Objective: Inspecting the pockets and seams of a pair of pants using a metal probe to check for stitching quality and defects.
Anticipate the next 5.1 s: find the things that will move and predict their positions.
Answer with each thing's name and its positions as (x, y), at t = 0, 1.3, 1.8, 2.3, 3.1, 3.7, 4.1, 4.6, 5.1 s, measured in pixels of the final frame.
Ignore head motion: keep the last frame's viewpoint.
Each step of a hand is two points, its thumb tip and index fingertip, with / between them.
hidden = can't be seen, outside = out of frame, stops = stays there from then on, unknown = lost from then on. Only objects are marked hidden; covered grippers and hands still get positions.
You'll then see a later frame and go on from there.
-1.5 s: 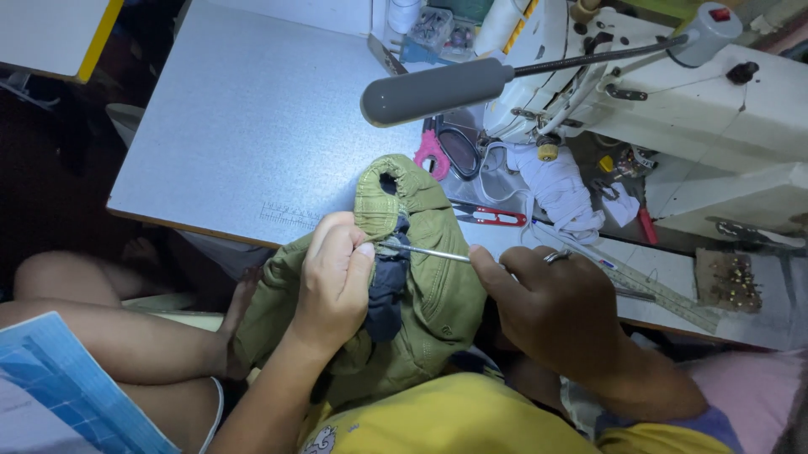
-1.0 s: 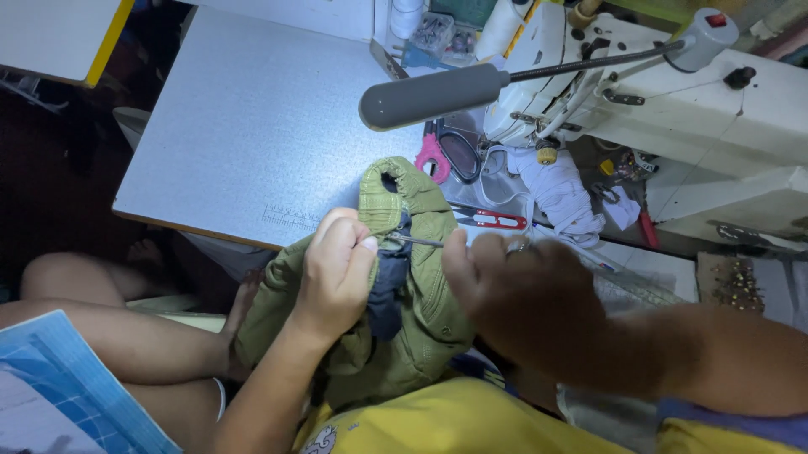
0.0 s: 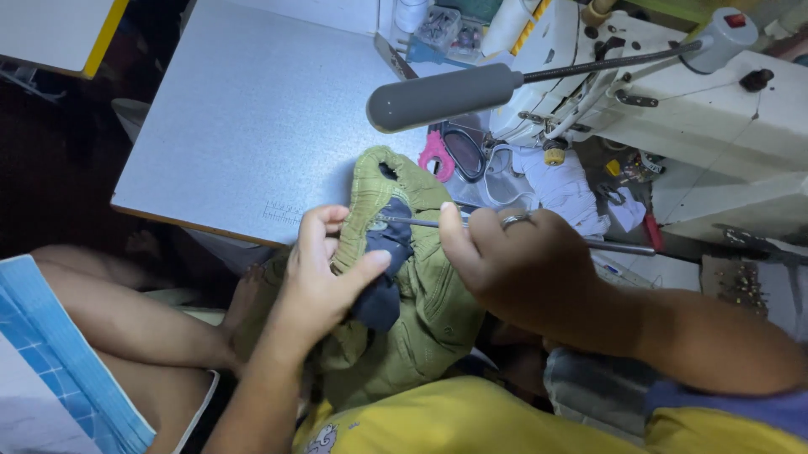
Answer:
olive green pants: (391, 296) (366, 305) (371, 296) (380, 292) (375, 292) (378, 297) stops
long metal probe: (505, 231) (337, 204) (351, 190) (363, 177) (463, 119) (449, 103) (416, 110) (427, 154) (449, 147)
left hand: (387, 260)/(346, 216) (289, 238)/(318, 187) (333, 198)/(297, 211) (336, 209)/(321, 224) (337, 212)/(329, 228) (328, 215)/(330, 225) (326, 221)/(324, 232) stops
right hand: (484, 238)/(447, 213) (331, 203)/(361, 198) (339, 175)/(354, 176) (351, 183)/(373, 175) (371, 166)/(393, 168) (358, 178)/(367, 178) (350, 180)/(385, 171) (372, 189)/(383, 195) (374, 188)/(378, 185)

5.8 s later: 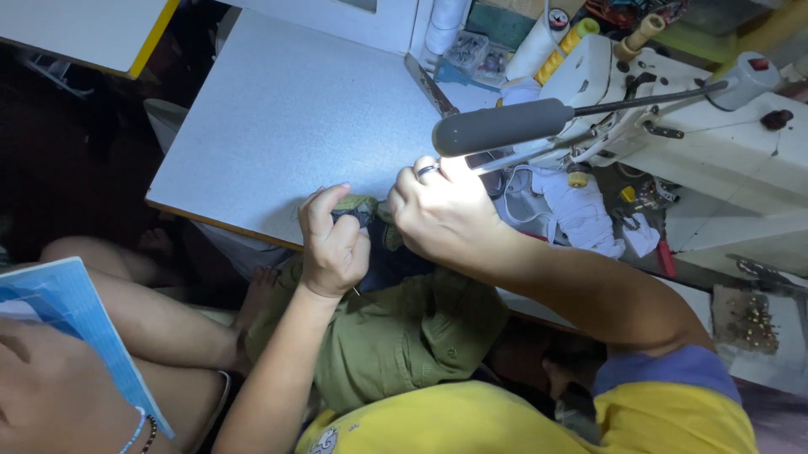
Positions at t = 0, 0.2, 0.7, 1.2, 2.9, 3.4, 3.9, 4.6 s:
olive green pants: (394, 310) (395, 311) (393, 306) (396, 305) (393, 308) (398, 308) (410, 318) (403, 315)
long metal probe: (480, 170) (460, 173) (446, 129) (387, 207) hidden hidden hidden (435, 165)
gray gooseneck lamp: (502, 127) (500, 128) (464, 21) (464, 21) (452, 15) (479, 88) (497, 124) (497, 124)
left hand: (354, 226)/(351, 237) (359, 225)/(355, 235) (358, 227)/(350, 243) (356, 227)/(349, 245) (480, 109)/(498, 25) (537, 109)/(482, 89) (375, 238)/(342, 185) (345, 226)/(341, 201)
right hand: (406, 200)/(409, 196) (392, 200)/(397, 198) (386, 204)/(392, 198) (382, 212)/(399, 215) (370, 184)/(400, 169) (377, 191)/(388, 185) (392, 212)/(428, 201) (388, 221)/(419, 210)

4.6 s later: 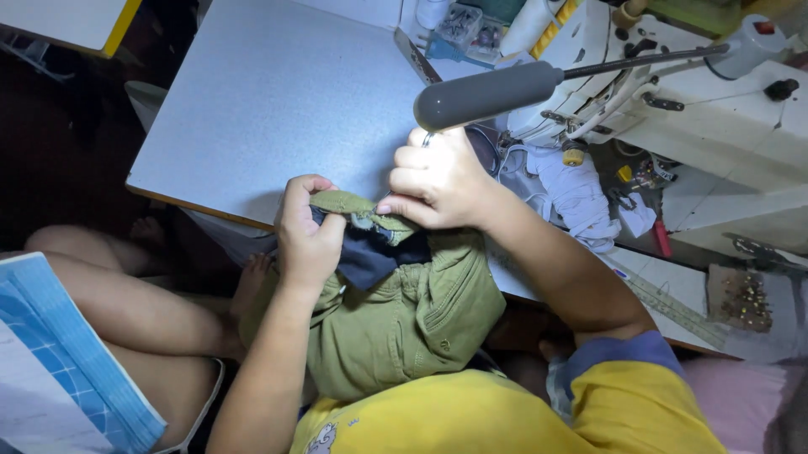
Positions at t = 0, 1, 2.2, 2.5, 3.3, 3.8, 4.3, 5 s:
long metal probe: (423, 145) (383, 196) (444, 178) (401, 198) (547, 236) (506, 183) (412, 228) (465, 206)
left hand: (332, 210)/(327, 184) (355, 220)/(319, 180) (376, 219)/(372, 201) (367, 220)/(367, 229) (383, 230)/(360, 212) (375, 228)/(359, 214) (362, 240)/(353, 205) (374, 220)/(353, 237)
right hand: (374, 203)/(407, 192) (378, 206)/(413, 190) (435, 208)/(426, 183) (397, 237)/(406, 195) (464, 234)/(444, 210) (438, 198)/(437, 211) (419, 226)/(429, 234) (407, 206)/(417, 217)

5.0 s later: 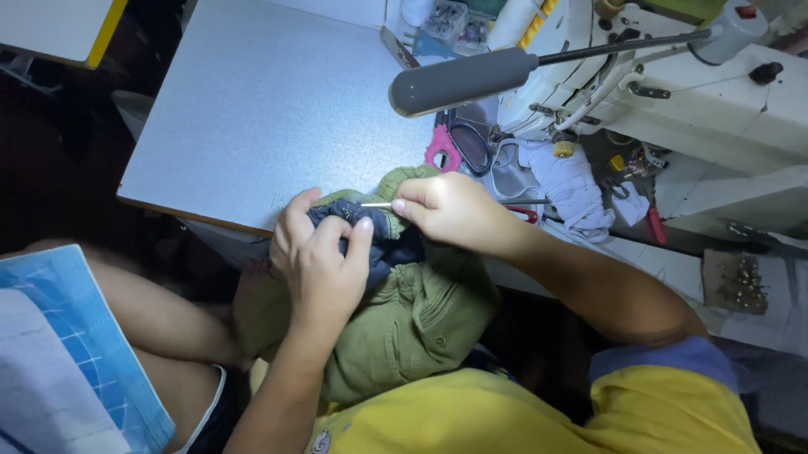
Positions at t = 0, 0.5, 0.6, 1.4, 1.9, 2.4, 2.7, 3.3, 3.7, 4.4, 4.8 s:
long metal probe: (454, 203) (383, 170) (398, 174) (402, 194) (408, 197) (518, 236) (499, 228) (486, 162) (489, 171) (410, 148) (397, 151)
left hand: (364, 223)/(344, 241) (351, 212)/(342, 228) (351, 213)/(341, 226) (357, 225)/(345, 238) (352, 234)/(345, 246) (365, 233)/(358, 248) (366, 234)/(361, 244) (363, 234)/(361, 242) (358, 244)/(344, 256) (335, 240)/(326, 252) (337, 249)/(325, 261)
right hand: (397, 206)/(408, 216) (357, 197)/(364, 180) (357, 196)/(352, 176) (376, 202)/(359, 175) (375, 206)/(366, 180) (439, 232)/(427, 225) (427, 222)/(412, 204) (416, 202)/(418, 205) (413, 216)/(412, 218) (362, 206)/(368, 207) (363, 200)/(378, 200)

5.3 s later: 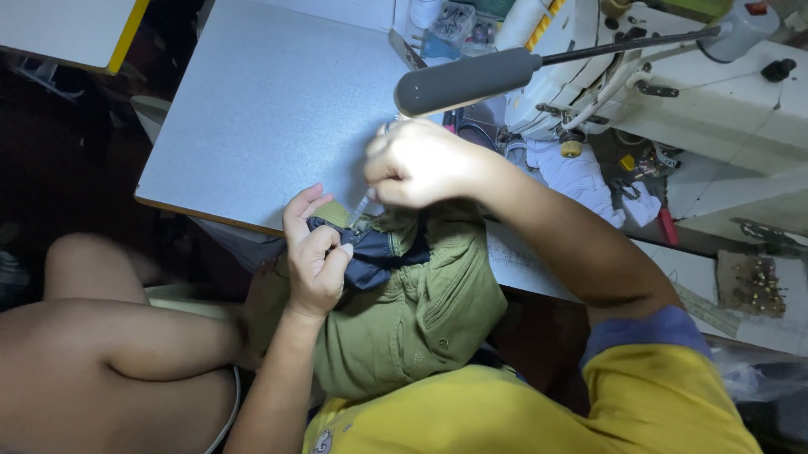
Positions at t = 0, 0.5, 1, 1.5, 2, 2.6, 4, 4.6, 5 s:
long metal probe: (376, 183) (416, 162) (441, 169) (424, 143) (454, 196) (426, 157) (420, 156) (457, 186) (427, 143)
left hand: (345, 246)/(332, 259) (353, 244)/(345, 257) (354, 241)/(345, 256) (356, 246)/(346, 259) (354, 245)/(346, 258) (358, 247)/(350, 259) (356, 253)/(348, 264) (359, 247)/(351, 262) (363, 253)/(355, 265)
right hand: (372, 194)/(388, 195) (381, 214)/(395, 210) (384, 219)/(391, 218) (381, 208)/(404, 204) (386, 221)/(392, 226) (377, 213)/(393, 218) (381, 213)/(404, 207) (391, 220)/(393, 217) (386, 214)/(404, 212)

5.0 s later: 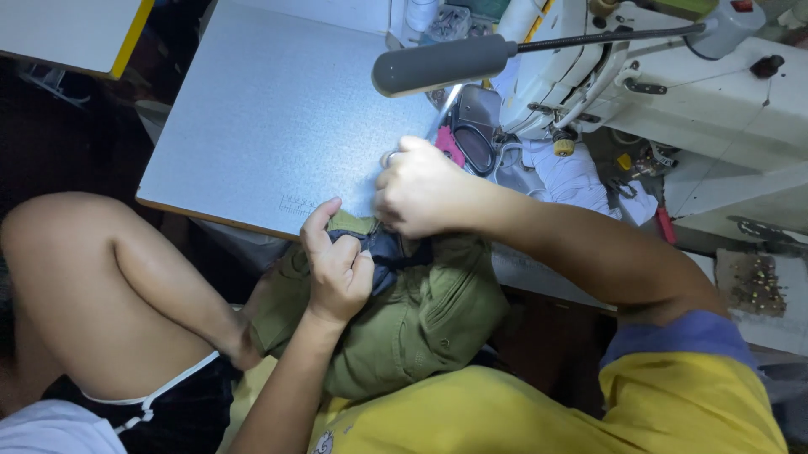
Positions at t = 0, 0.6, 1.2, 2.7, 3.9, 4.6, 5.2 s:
long metal probe: (423, 141) (436, 152) (473, 218) (450, 147) (412, 248) (512, 260) (468, 250)
left hand: (360, 251)/(353, 263) (363, 250)/(359, 261) (367, 249)/(359, 262) (363, 246)/(358, 253) (370, 228)/(364, 235) (375, 230)/(378, 227) (361, 230)/(365, 235)
right hand: (383, 212)/(401, 210) (383, 215)/(393, 215) (411, 226)/(411, 244) (387, 210)/(408, 207) (435, 260)/(433, 266) (437, 245)/(439, 265) (422, 238)/(426, 249)

